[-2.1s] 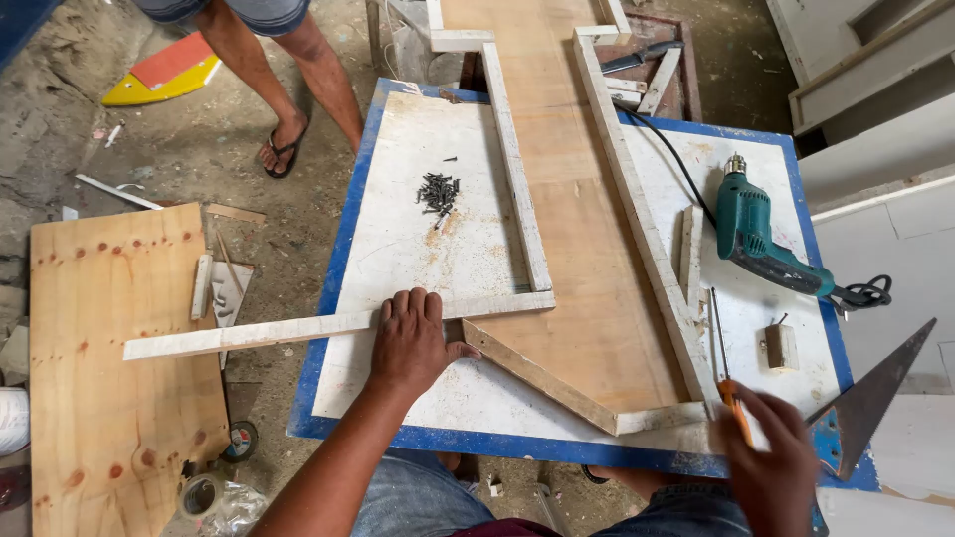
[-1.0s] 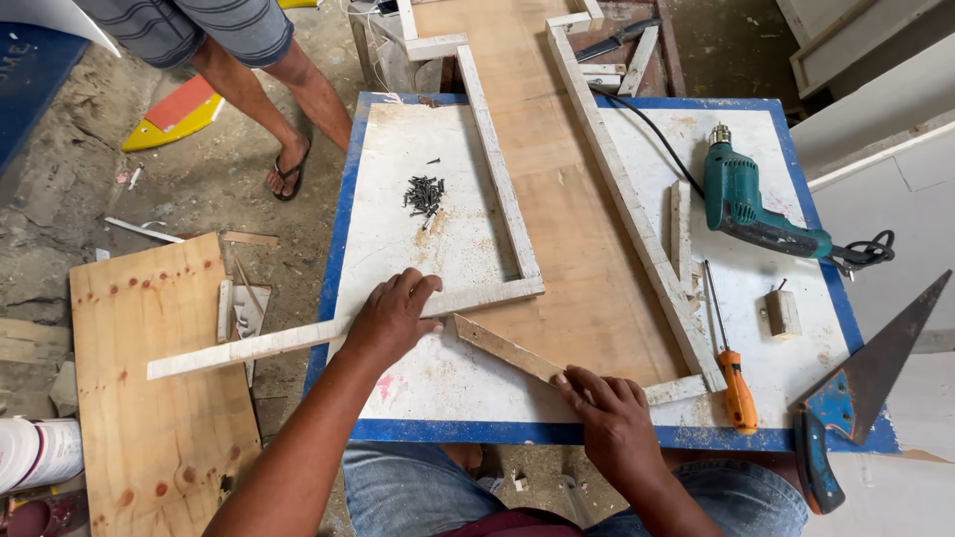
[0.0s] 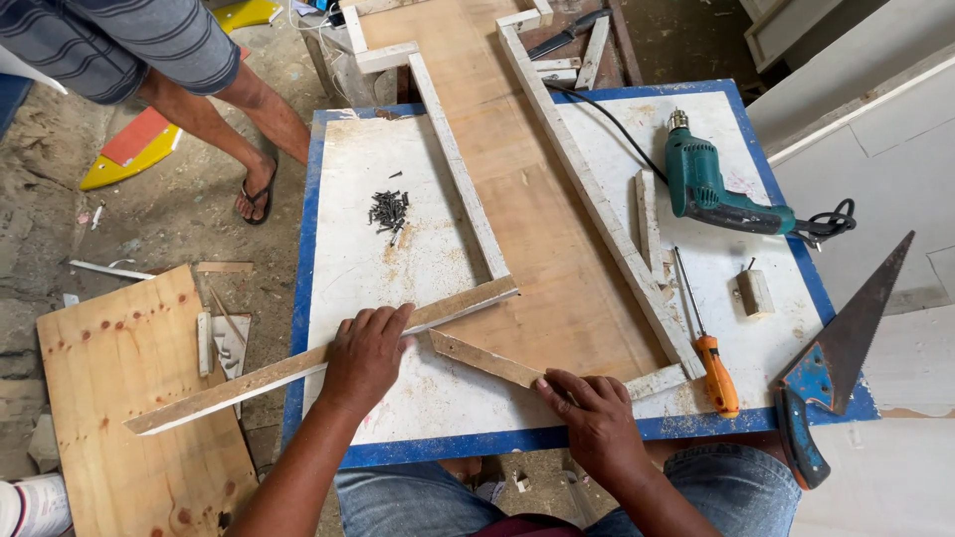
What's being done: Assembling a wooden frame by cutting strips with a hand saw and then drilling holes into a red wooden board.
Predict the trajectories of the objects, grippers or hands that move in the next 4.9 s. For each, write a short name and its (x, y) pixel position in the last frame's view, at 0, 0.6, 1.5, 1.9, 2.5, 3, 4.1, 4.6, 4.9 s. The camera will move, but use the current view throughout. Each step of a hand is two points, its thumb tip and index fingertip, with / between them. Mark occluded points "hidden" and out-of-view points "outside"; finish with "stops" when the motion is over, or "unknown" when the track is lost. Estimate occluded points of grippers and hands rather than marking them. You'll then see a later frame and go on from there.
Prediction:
right hand: (582, 411)/(537, 381) (581, 409)/(537, 381) (560, 407)/(532, 384) (496, 350)/(526, 299) (509, 305)/(510, 285) (508, 306)/(512, 284) (518, 304)/(514, 287) (731, 371)/(755, 354) (763, 453)/(823, 389)

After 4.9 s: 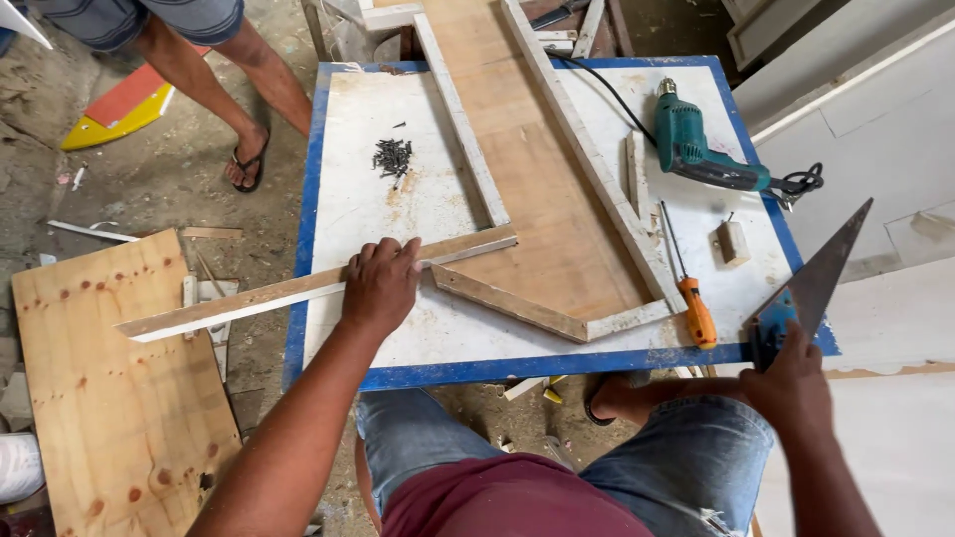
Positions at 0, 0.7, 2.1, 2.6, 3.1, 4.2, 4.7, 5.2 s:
long wooden strip with angled end: (322, 283) (328, 283) (325, 285) (322, 286) (322, 287) (319, 288) (313, 286) (294, 243)
blue-handled hand saw: (798, 298) (488, 285) (435, 299) (433, 295) (432, 300) (651, 248) (645, 229) (647, 233)
left hand: (416, 267)/(417, 239) (416, 259)/(416, 247) (400, 269)/(404, 265) (397, 275)/(405, 263) (407, 271)/(406, 264) (378, 291)/(376, 241) (343, 292)/(340, 266) (325, 238)/(314, 210)
right hand: (739, 379)/(793, 321) (481, 368)/(497, 322) (431, 387)/(441, 326) (427, 391)/(447, 327) (425, 393)/(447, 329) (632, 323)/(662, 277) stops

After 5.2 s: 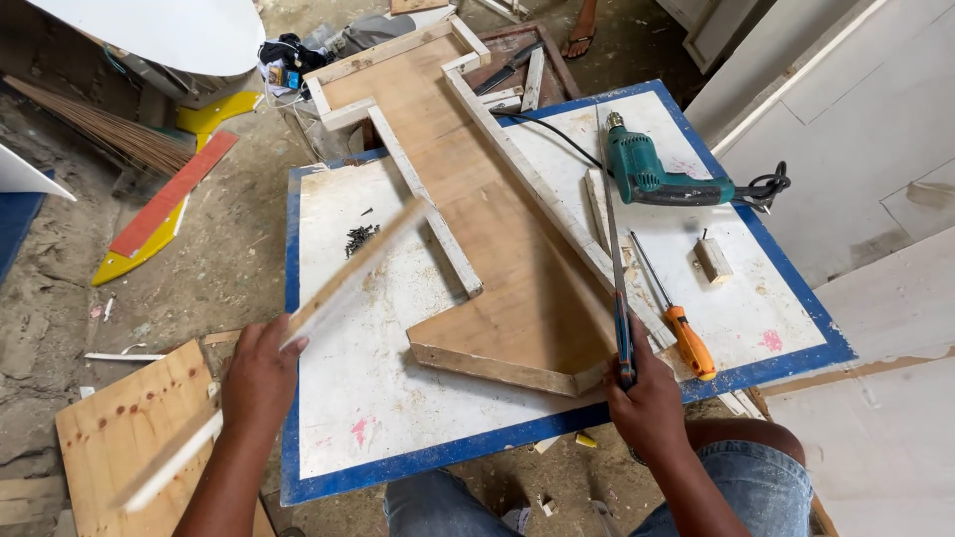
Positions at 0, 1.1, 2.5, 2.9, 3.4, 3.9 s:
long wooden strip with angled end: (281, 346) (478, 173) stops
short white wooden strip: hidden hidden (399, 328) (409, 331) (422, 326) (422, 325)
left hand: (300, 341)/(287, 316) (444, 145)/(430, 142) (428, 328)/(447, 340) (370, 367)/(373, 327) (382, 355)/(383, 330) (395, 349)/(398, 324)

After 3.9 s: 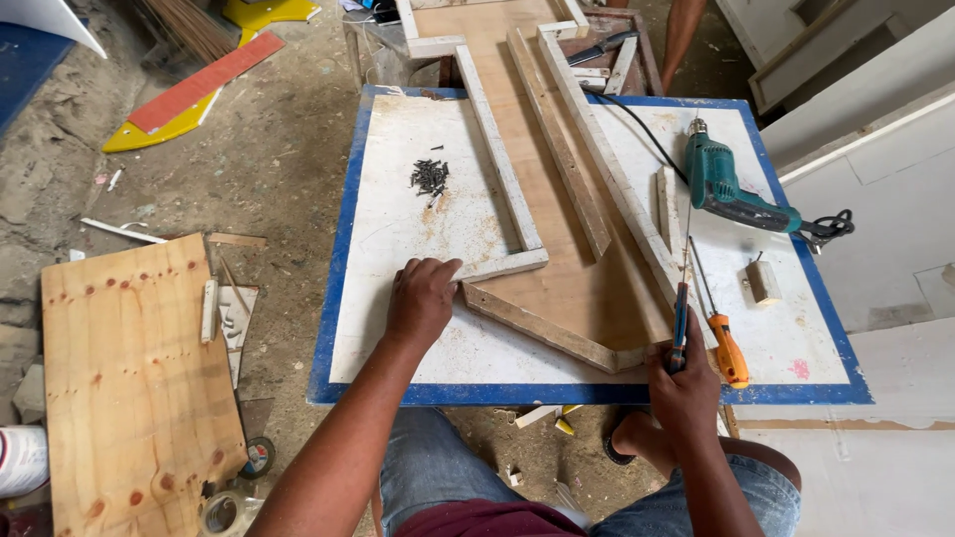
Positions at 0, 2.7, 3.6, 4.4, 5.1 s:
blue-handled hand saw: (686, 265) (617, 388) (467, 308) (465, 305) (461, 298)
left hand: (449, 286)/(459, 262) (447, 280)/(463, 264) (445, 288)/(449, 282) (444, 287)/(446, 291) (442, 287)/(445, 291)
right hand: (659, 348)/(687, 307) (662, 513)/(641, 464) (479, 394)/(480, 349) (477, 391)/(479, 347) (474, 378)/(472, 338)

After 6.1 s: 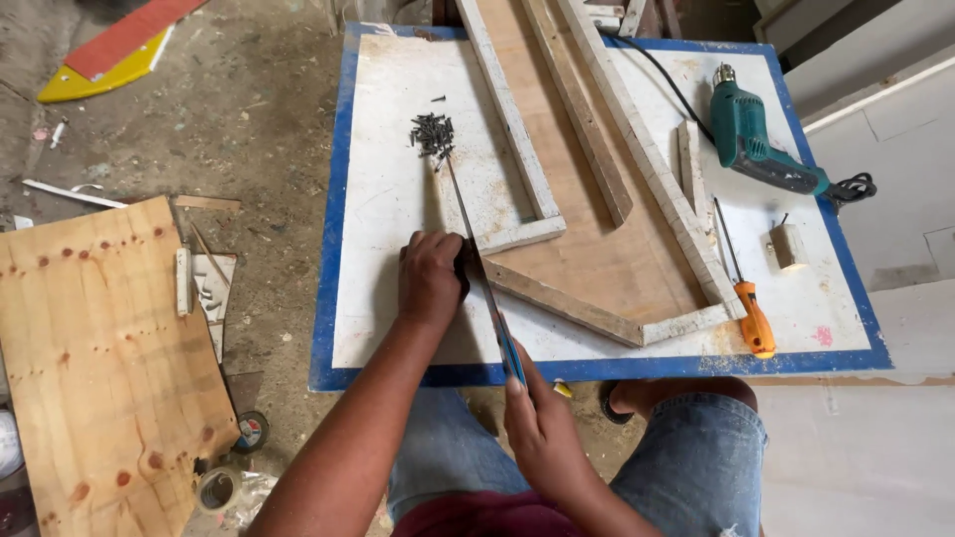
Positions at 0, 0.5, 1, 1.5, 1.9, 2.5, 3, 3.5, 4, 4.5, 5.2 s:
blue-handled hand saw: (488, 291) (475, 259) (480, 267) (524, 274) (696, 312) (724, 338) (703, 288) (708, 243) (694, 245) (675, 240) (669, 284)
short white wooden strip: (498, 240) (497, 237) (500, 243) (501, 240) (500, 238) (557, 173) (588, 163) (588, 162) (591, 163) stops
left hand: (450, 246)/(455, 260) (448, 256)/(450, 262) (452, 258)/(450, 263) (457, 241)/(458, 256) (522, 222)/(557, 181) (518, 172)/(502, 178) (583, 176)/(584, 165) (626, 185)/(612, 153) (588, 174)/(581, 168) (608, 151)/(581, 176) (598, 151)/(580, 183)
right hand: (508, 366)/(501, 321) (494, 344)/(492, 299) (495, 344)/(491, 302) (545, 367)/(543, 319) (722, 447)/(716, 376) (748, 451)/(741, 391) (717, 386)/(735, 330) (719, 339)/(729, 301) (707, 332)/(712, 289) (692, 333)/(698, 288) (693, 363)/(701, 336)

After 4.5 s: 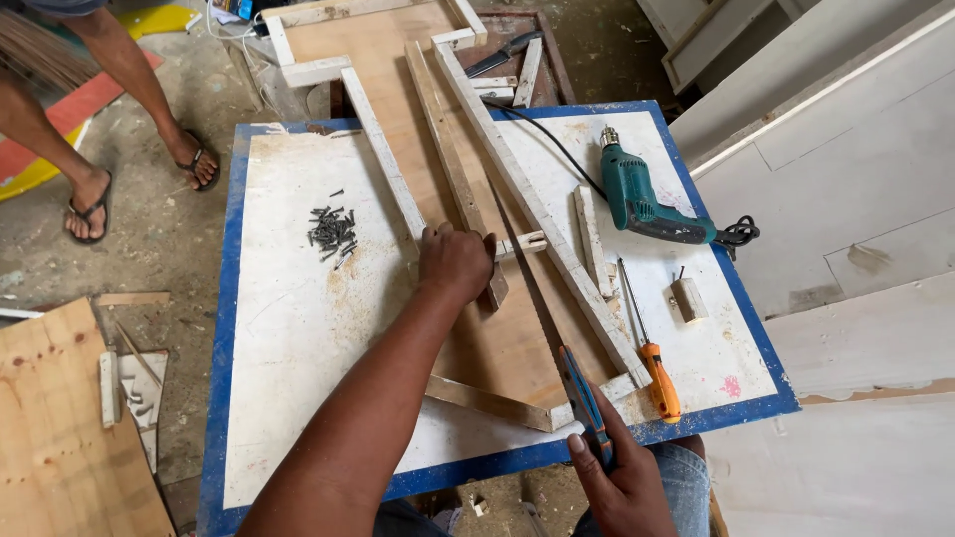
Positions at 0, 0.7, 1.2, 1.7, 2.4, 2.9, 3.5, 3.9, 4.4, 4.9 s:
blue-handled hand saw: (552, 336) (562, 371) (518, 268) (526, 268) (511, 244) (570, 366) (569, 367) (549, 327) (514, 251) (516, 253)
left hand: (494, 237)/(477, 260) (487, 236)/(477, 266) (496, 226)/(473, 250) (477, 228)/(471, 213) (478, 236)/(474, 228) (482, 238)/(477, 224) (480, 236)/(479, 225) (479, 229)/(475, 224) (478, 233)/(478, 233) (481, 236)/(481, 235)
right hand: (573, 437)/(580, 381) (585, 461)/(598, 422) (547, 368)/(540, 316) (544, 351)/(553, 306) (535, 332)/(535, 305) (618, 465)/(616, 427) (567, 404)/(572, 364) (587, 430)/(578, 378) (543, 348)/(537, 322) (539, 340)/(540, 310)

